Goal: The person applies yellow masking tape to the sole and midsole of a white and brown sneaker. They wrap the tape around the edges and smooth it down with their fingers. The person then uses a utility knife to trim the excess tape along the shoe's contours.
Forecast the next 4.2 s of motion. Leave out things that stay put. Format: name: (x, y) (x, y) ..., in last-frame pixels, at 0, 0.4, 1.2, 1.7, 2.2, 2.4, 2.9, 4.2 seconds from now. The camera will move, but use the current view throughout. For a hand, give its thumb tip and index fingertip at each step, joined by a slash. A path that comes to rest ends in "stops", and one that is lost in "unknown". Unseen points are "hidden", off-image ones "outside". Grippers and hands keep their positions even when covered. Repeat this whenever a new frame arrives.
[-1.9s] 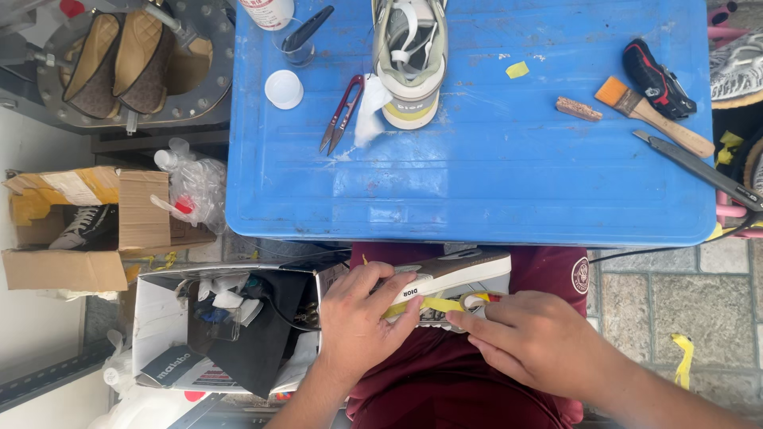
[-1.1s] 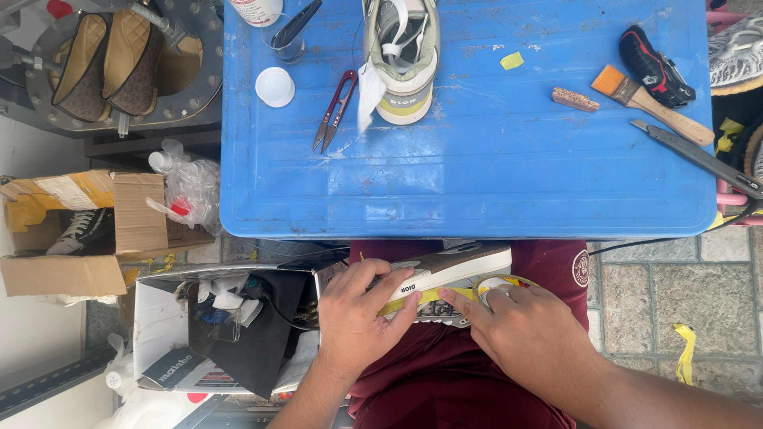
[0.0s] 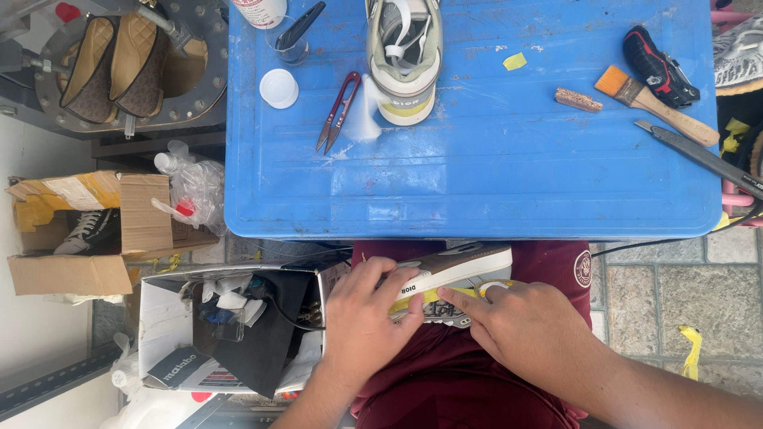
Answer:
yellow masking tape roll: (501, 296) (509, 308) (526, 292) (524, 294) (526, 293) (526, 293) (536, 288) (543, 279)
left hand: (419, 297)/(412, 272) (437, 303)/(431, 277) (434, 301)/(429, 276) (434, 302)/(428, 278) (434, 299)/(427, 277) (448, 294)/(431, 274) stops
right hand: (474, 326)/(441, 287) (497, 348)/(466, 318) (497, 329)/(458, 292) (496, 326)/(458, 293) (493, 324)/(459, 288) (492, 331)/(455, 289) (506, 330)/(471, 292) (510, 315)/(470, 285)

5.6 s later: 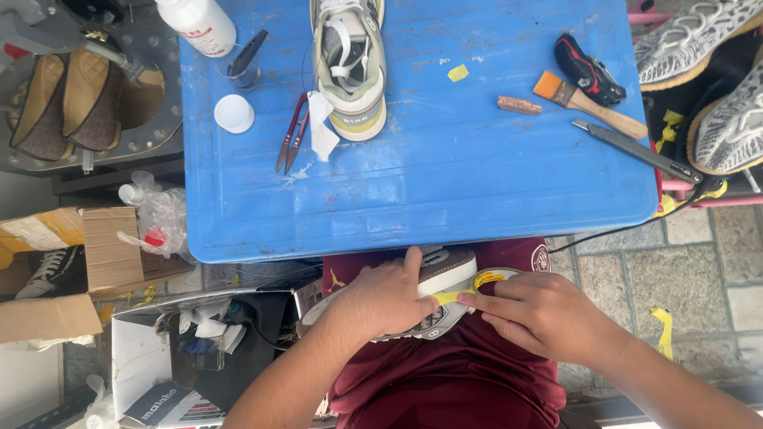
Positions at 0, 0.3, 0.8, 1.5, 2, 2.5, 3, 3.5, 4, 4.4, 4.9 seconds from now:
white and grey sneaker with brown sole: (405, 298) (412, 307) (421, 231) (421, 229) (418, 228) stops
yellow masking tape roll: (498, 288) (514, 303) (552, 225) (564, 228) (559, 223) (568, 218) (568, 214) (564, 218) (568, 216) (563, 209) (563, 208)
left hand: (430, 303)/(408, 257) (438, 321)/(428, 271) (442, 243)/(459, 175) (455, 248)/(458, 180) (452, 247)/(453, 179) (450, 247)/(453, 178) (449, 247)/(452, 179) (446, 243)/(449, 178) stops
right hand: (488, 320)/(462, 296) (501, 347)/(474, 318) (515, 271)/(497, 248) (520, 280)/(473, 240) (517, 269)/(469, 236) (536, 269)/(472, 234) (534, 262)/(471, 229) (529, 261)/(464, 226) (543, 266)/(472, 229) (538, 254)/(470, 222) (533, 253)/(471, 223)

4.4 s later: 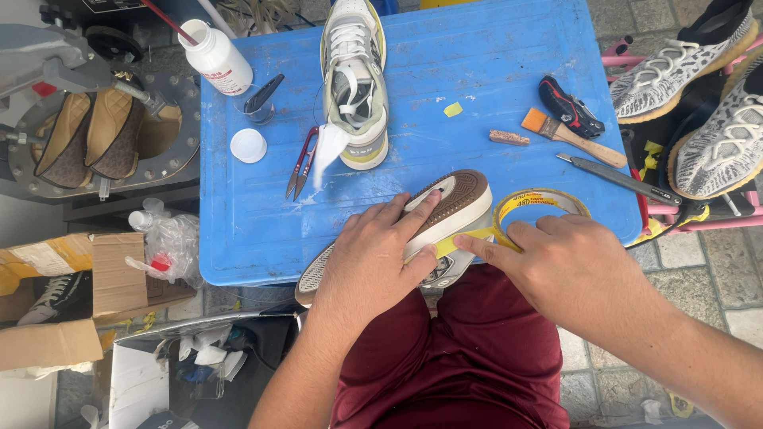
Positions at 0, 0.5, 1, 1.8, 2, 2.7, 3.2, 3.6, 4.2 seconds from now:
yellow masking tape roll: (540, 220) (541, 219) (539, 220) (536, 203) (536, 200) (533, 195) (537, 220) (540, 215) (533, 217)
left hand: (431, 251)/(432, 192) (433, 254)/(435, 193) (446, 241)/(431, 192) (450, 237)/(437, 189) (449, 236)/(438, 188) (446, 233)/(435, 187) (444, 234)/(440, 195) (460, 228)/(442, 199) (455, 231)/(437, 206)
right hand: (521, 262)/(458, 234) (516, 261)/(460, 235) (526, 266)/(466, 231) (515, 250)/(467, 228) (516, 247)/(472, 226) (512, 242)/(468, 223) (513, 267)/(487, 238) (517, 259)/(489, 226) (509, 256)/(481, 226)

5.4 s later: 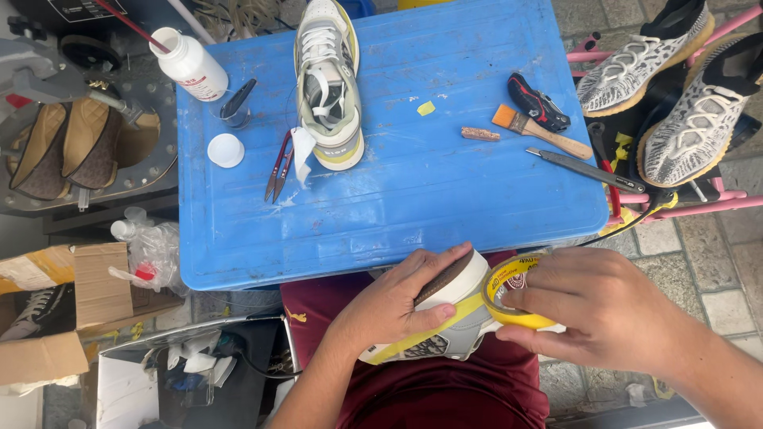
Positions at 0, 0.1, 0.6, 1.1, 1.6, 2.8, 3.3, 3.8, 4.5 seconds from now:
white and grey sneaker with brown sole: (432, 312) (432, 312) (433, 315) (432, 314) (430, 313) (429, 313) (435, 315) (442, 318) (453, 316)
yellow masking tape roll: (523, 290) (523, 289) (515, 284) (512, 281) (511, 273) (510, 266) (507, 271) (501, 274) (513, 290)
left hand: (455, 310)/(464, 245) (454, 315)/(463, 243) (447, 317)/(467, 256) (452, 312)/(463, 258) (460, 320)/(463, 258) (453, 315)/(455, 256) (450, 317)/(454, 263) (437, 312)/(447, 266) (471, 336)/(467, 265)
right hand: (509, 336)/(509, 303) (508, 338)/(511, 304) (502, 332)/(504, 298) (494, 325)/(505, 295) (496, 320)/(498, 291) (474, 291)/(507, 287) (471, 295)/(508, 294) (462, 301)/(504, 296) (512, 345)/(509, 308)

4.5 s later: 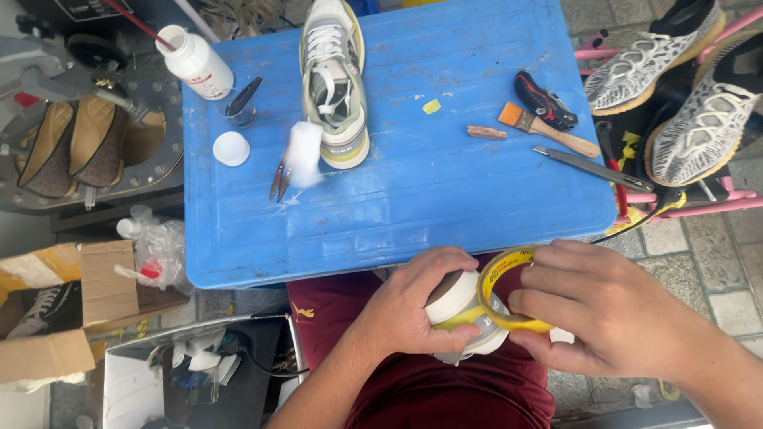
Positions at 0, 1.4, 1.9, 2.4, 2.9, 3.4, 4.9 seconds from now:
white and grey sneaker with brown sole: (458, 315) (454, 316) (452, 320) (435, 334) (433, 336) (432, 336) (370, 330)
yellow masking tape roll: (519, 288) (515, 273) (510, 275) (492, 302) (489, 308) (487, 295) (426, 314)
left hand: (476, 335)/(471, 263) (465, 340)/(462, 262) (460, 339)/(461, 263) (439, 344)/(449, 284) (434, 347)/(446, 288) (432, 345)/(447, 285) (379, 370)/(389, 288)
right hand: (519, 344)/(515, 306) (524, 338)/(472, 306) (513, 336)/(463, 310) (488, 368)/(457, 331) (479, 361)/(454, 327) (480, 352)/(450, 322) (430, 365)/(402, 330)

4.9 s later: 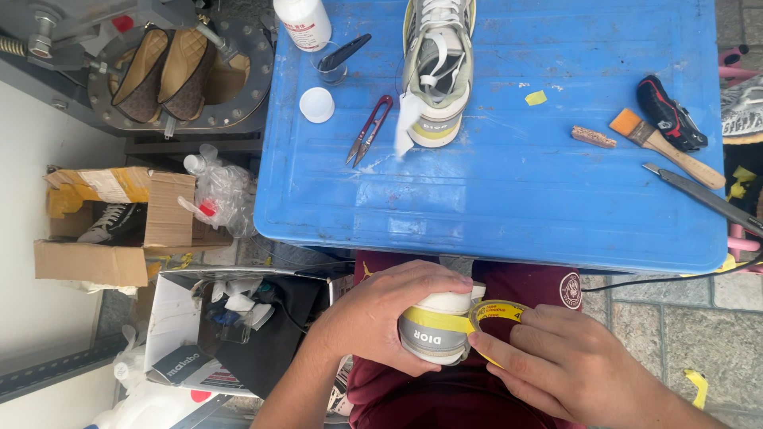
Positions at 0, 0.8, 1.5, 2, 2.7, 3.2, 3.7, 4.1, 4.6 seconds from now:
white and grey sneaker with brown sole: (436, 324) (435, 320) (434, 319) (432, 316) (428, 305) (425, 329) (518, 239) (531, 228) (540, 238)
yellow masking tape roll: (501, 322) (500, 328) (507, 320) (495, 313) (469, 303) (482, 352) (538, 279) (531, 281) (538, 295)
left hand: (437, 366)/(467, 286) (430, 366)/(464, 289) (427, 364)/(462, 287) (425, 363)/(456, 280) (417, 308)/(428, 266) (420, 372)/(401, 306) (463, 281)/(436, 208) (467, 281)/(456, 207) (471, 292)/(470, 232)
right hand: (494, 375)/(473, 332) (492, 369)/(466, 326) (494, 358)/(464, 317) (490, 345)/(457, 314) (464, 329)/(446, 312) (500, 389)/(472, 346) (589, 316)/(551, 273) (547, 328)/(544, 303) (545, 360)/(501, 326)

